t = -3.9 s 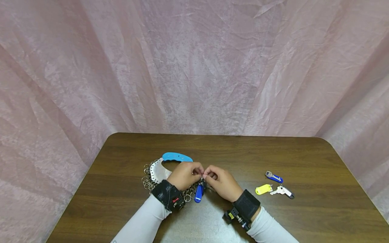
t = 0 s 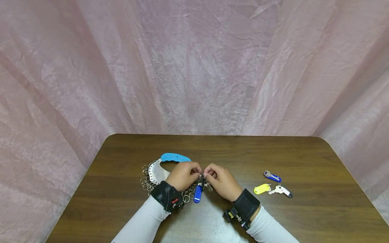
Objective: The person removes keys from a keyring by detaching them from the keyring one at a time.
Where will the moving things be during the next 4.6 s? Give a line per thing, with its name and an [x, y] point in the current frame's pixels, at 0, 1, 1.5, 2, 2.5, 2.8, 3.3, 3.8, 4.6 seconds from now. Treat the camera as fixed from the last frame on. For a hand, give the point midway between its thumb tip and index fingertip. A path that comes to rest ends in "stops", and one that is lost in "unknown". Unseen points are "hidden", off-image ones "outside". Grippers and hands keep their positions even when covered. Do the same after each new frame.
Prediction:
key with black tag: [203, 182] [208, 172] [215, 173] [233, 174] [252, 176] [258, 179] stops
right hand: [203, 174] [211, 169] [217, 170] unknown

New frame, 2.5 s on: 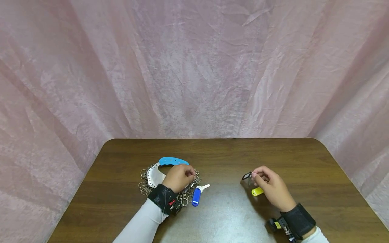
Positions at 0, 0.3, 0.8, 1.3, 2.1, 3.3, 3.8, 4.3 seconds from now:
key with black tag: [247, 177] [254, 180] stops
right hand: [251, 175] [257, 177] [262, 179] [264, 182] [264, 179] unknown

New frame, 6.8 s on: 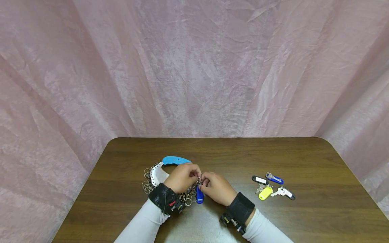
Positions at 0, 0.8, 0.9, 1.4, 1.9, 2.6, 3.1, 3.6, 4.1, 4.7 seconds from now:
key with blue tag: [199, 194] [206, 192] [207, 191] [208, 191] [208, 191] [205, 189] [206, 189] [208, 190] stops

